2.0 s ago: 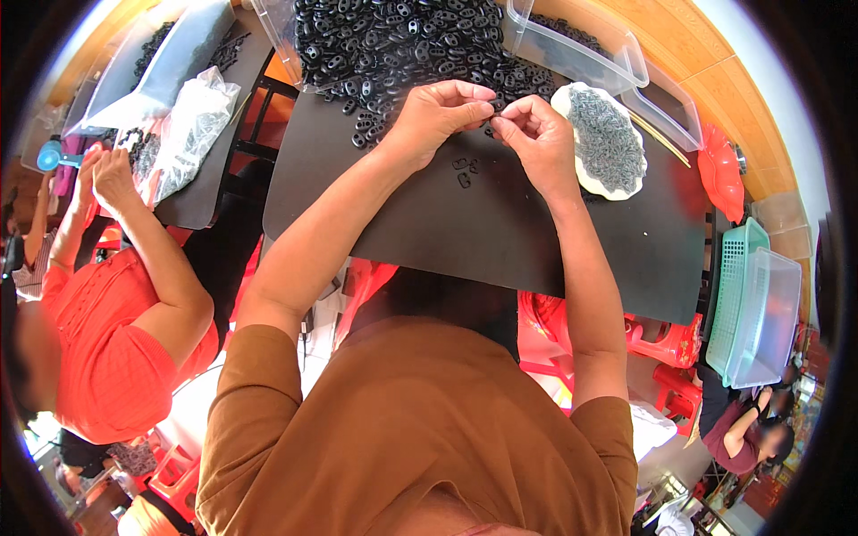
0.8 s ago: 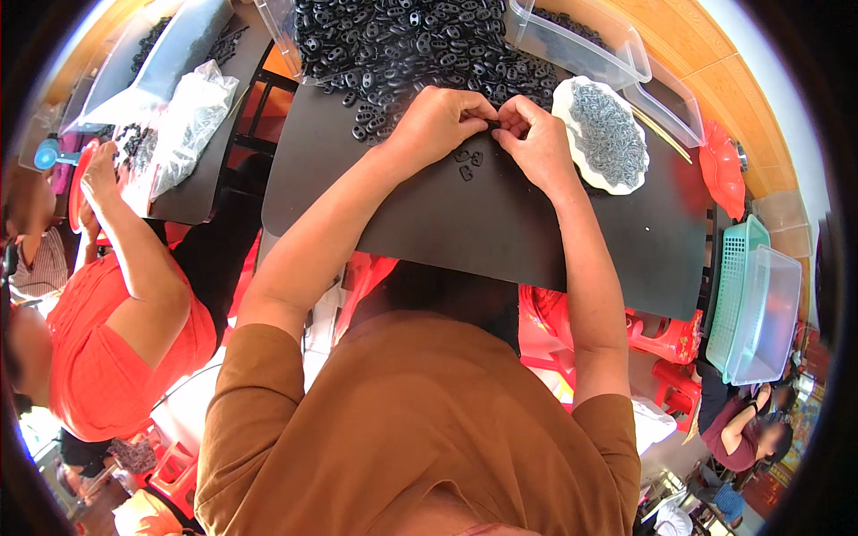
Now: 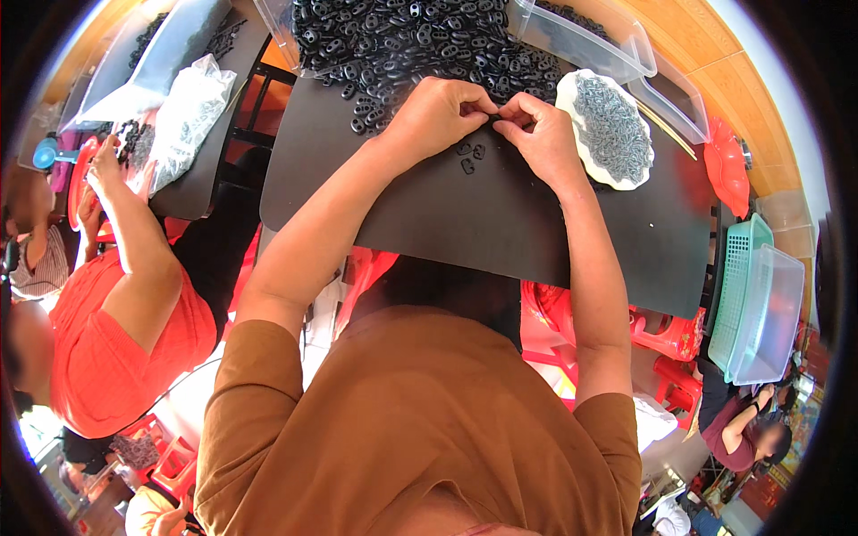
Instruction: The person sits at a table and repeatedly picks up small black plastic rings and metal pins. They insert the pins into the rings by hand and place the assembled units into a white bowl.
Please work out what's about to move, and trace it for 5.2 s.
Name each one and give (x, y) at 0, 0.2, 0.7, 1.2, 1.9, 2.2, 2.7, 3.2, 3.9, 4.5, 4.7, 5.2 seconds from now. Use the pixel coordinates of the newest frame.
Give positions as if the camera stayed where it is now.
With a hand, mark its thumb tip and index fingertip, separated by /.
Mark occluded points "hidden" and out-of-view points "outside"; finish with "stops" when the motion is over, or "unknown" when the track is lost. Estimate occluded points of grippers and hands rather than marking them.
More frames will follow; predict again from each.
black plastic oval buckle: (495, 115) (493, 116) (492, 117) (492, 118) (492, 118) (490, 115) (510, 108) hidden hidden hidden hidden hidden
left hand: (482, 115)/(490, 109) (481, 115)/(487, 109) (482, 118)/(486, 113) (481, 118)/(486, 112) (482, 119)/(484, 112) (482, 115)/(484, 108) (482, 91)/(487, 87) (469, 94)/(475, 86) (463, 82)/(466, 75) (566, 110)/(565, 106) (567, 109)/(566, 108) (583, 114)/(586, 115)
right hand: (497, 126)/(503, 118) (496, 126)/(502, 118) (495, 126)/(501, 120) (495, 125)/(500, 118) (495, 125)/(504, 121) (496, 121)/(504, 118) (510, 115)/(511, 104) (585, 37)/(590, 23) (487, 126)/(493, 118) (488, 124)/(488, 107) (496, 118)/(496, 106) (498, 122)/(497, 103)

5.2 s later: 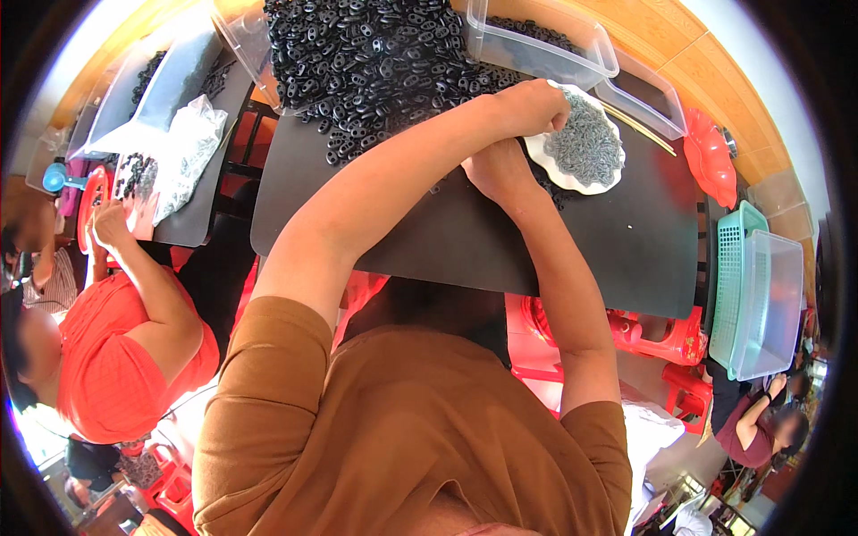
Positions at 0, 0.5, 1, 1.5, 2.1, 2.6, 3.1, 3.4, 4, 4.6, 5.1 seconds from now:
small black plastic ring insert: hidden hidden (579, 115) (559, 120) (474, 119) (483, 119) (479, 120) stops
small metal spring pin: hidden hidden hidden (535, 116) (471, 117) stops
left hand: (549, 125)/(552, 125) (491, 82)/(498, 79) (543, 120)/(542, 118) (530, 118)/(530, 115) (465, 115)/(469, 113) (466, 122)/(466, 118) (467, 122)/(469, 116) (467, 125)/(471, 116) (467, 126)/(471, 118) (464, 130)/(470, 120) (465, 124)/(469, 112)
right hand: (464, 143)/(461, 124) (478, 115)/(473, 111) (581, 116)/(583, 106) (561, 122)/(559, 113) (477, 117)/(480, 110) (485, 125)/(487, 108) (483, 124)/(485, 107) (481, 125)/(483, 107) (482, 128)/(485, 114) (479, 131)/(482, 119) (477, 125)/(484, 120)

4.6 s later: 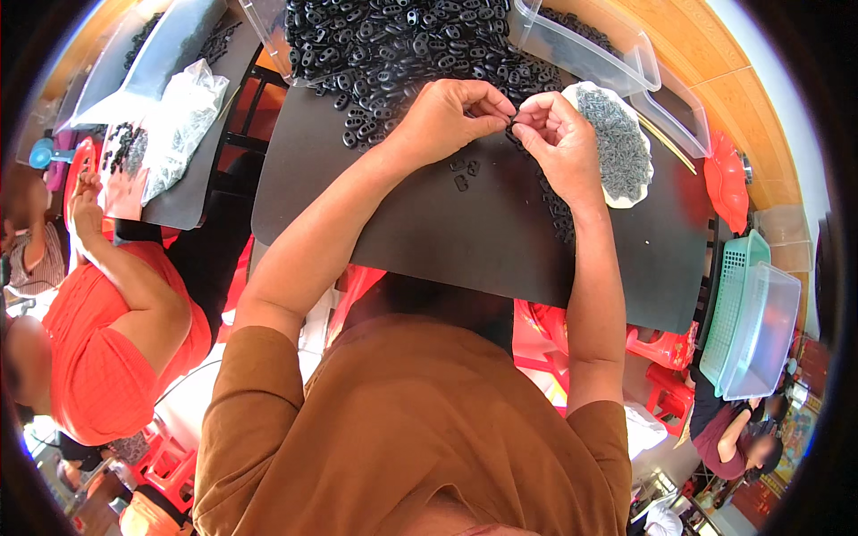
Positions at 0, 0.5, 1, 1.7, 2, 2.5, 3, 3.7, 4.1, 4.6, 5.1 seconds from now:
small black plastic ring insert: (513, 122) (513, 116) (511, 120) (514, 114) (498, 131) (493, 143) (489, 139) (488, 127) stops
left hand: (500, 123)/(507, 113) (501, 118)/(506, 105) (504, 113)/(500, 114) (474, 74)/(478, 64) (449, 98)/(449, 90) (433, 97)/(442, 90) (442, 114)/(442, 102) (469, 118)/(475, 108) (479, 131)/(481, 118) (475, 120)/(483, 105) (478, 117)/(482, 107)
right hand: (516, 127)/(521, 115) (514, 120)/(523, 116) (510, 119)/(519, 115) (514, 122)/(516, 110) (501, 138)/(503, 131) (498, 152)/(502, 146) (492, 147)/(495, 134) (489, 136)/(494, 127) stops

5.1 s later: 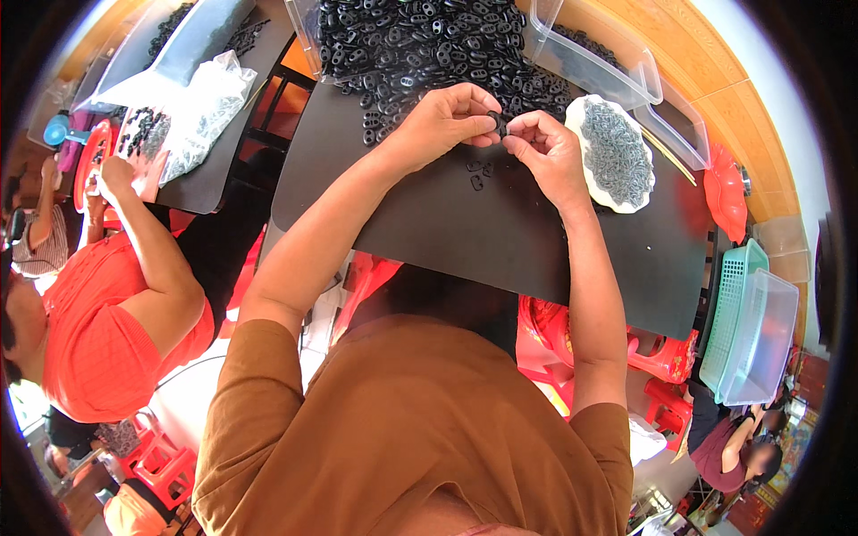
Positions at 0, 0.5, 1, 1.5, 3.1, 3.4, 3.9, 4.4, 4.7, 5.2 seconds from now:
left hand: (494, 123)/(498, 114) (494, 137)/(496, 126) (492, 121)/(497, 111) (493, 126)/(498, 116) (488, 134)/(493, 126) (488, 136)/(490, 127) stops

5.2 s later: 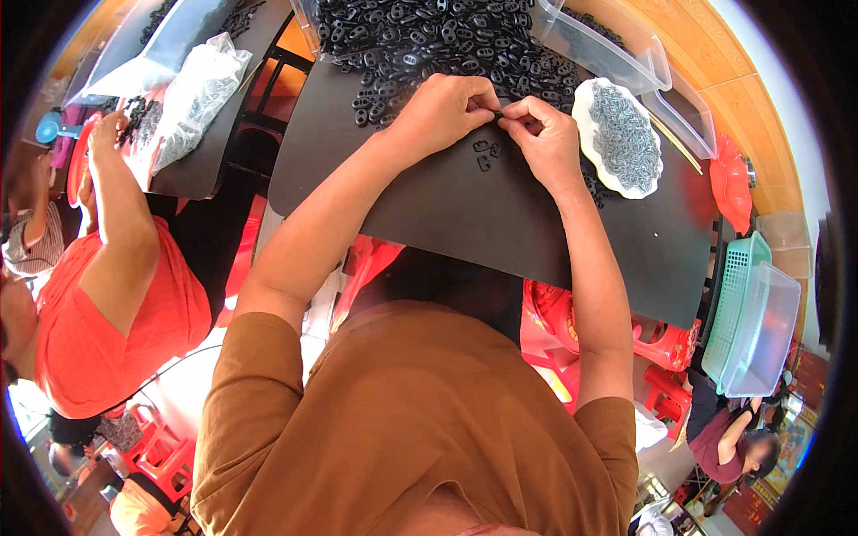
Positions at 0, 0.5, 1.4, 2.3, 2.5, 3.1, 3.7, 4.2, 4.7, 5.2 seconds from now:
black plastic oval buckle: (499, 114) (497, 116) (497, 118) (498, 118) (497, 121) (527, 108) hidden hidden hidden hidden
small black plastic ring insert: (481, 146) (481, 146) (481, 146) (481, 146) (481, 146) (481, 146) hidden hidden hidden (510, 117)
left hand: (488, 115)/(490, 105) (486, 117)/(491, 106) (486, 117)/(490, 109) (487, 116)/(490, 108) (488, 118)/(490, 109) (487, 106)/(491, 99) (488, 139)/(494, 125) (492, 123)/(496, 114) (500, 124)/(496, 116) (498, 116)/(508, 109)
right hand: (502, 122)/(508, 116) (502, 121)/(506, 115) (502, 121)/(508, 118) (503, 124)/(507, 118) (503, 124)/(508, 120) (529, 111)/(527, 103) (583, 94)/(586, 81) (595, 124)/(596, 114) (605, 111)/(608, 114) (607, 111)/(605, 113)

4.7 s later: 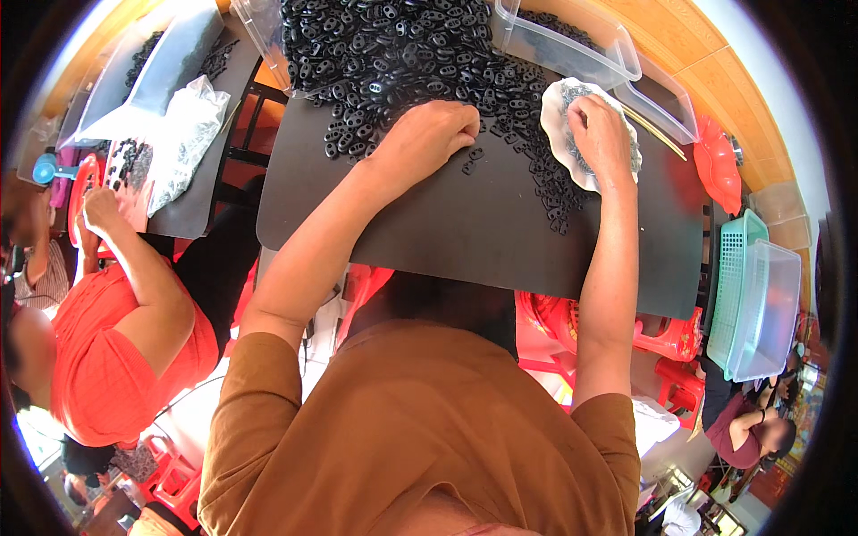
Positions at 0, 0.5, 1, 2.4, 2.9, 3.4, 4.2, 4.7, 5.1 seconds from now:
small black plastic ring insert: hidden (478, 132) (478, 128) (481, 127) (482, 128) (493, 128) (515, 119) (514, 114) (514, 108)
small metal spring pin: hidden hidden hidden hidden (558, 81) (525, 116) (519, 116) (519, 110) (517, 105)
left hand: (470, 140)/(465, 132) (467, 132)/(476, 124) (469, 128)/(475, 120) (469, 128)/(477, 120) (472, 127)/(480, 122) (487, 126)/(489, 121) (512, 118)/(508, 121) (510, 104)/(511, 114) (511, 101)/(508, 109)
right hand: (577, 112)/(580, 114) (579, 111)/(577, 113) (581, 116)/(583, 115) (549, 76)/(543, 76) (561, 82)/(562, 84) (530, 115)/(534, 112) (519, 118)/(528, 112) (521, 112)/(531, 111) (518, 107)/(524, 106)

